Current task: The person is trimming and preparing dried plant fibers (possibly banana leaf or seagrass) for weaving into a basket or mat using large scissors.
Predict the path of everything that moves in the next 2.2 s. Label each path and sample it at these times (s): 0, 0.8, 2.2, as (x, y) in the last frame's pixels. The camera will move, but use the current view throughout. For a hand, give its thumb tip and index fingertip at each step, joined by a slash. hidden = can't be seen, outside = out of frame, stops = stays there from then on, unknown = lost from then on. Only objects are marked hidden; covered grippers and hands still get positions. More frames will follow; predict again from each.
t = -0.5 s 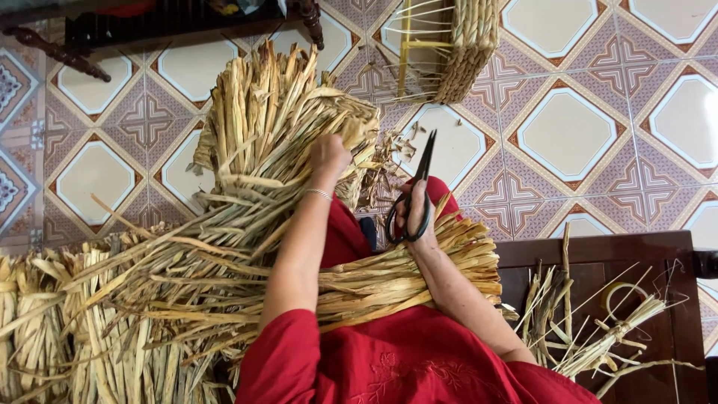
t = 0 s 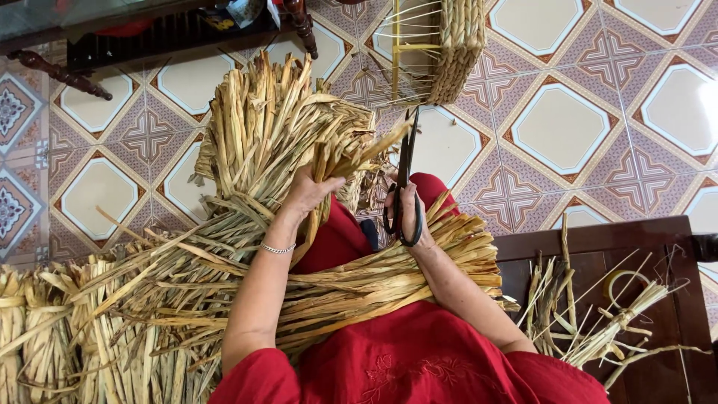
large black scissors: (404, 176) (384, 179) (395, 185)
small bunch of dried plant stalks: (329, 165) (338, 157) (274, 136)
left hand: (344, 182)/(336, 184) (359, 167)/(357, 164) (278, 148)/(276, 149)
right hand: (412, 184)/(393, 175) (389, 198)/(384, 179) (395, 189)/(383, 196)

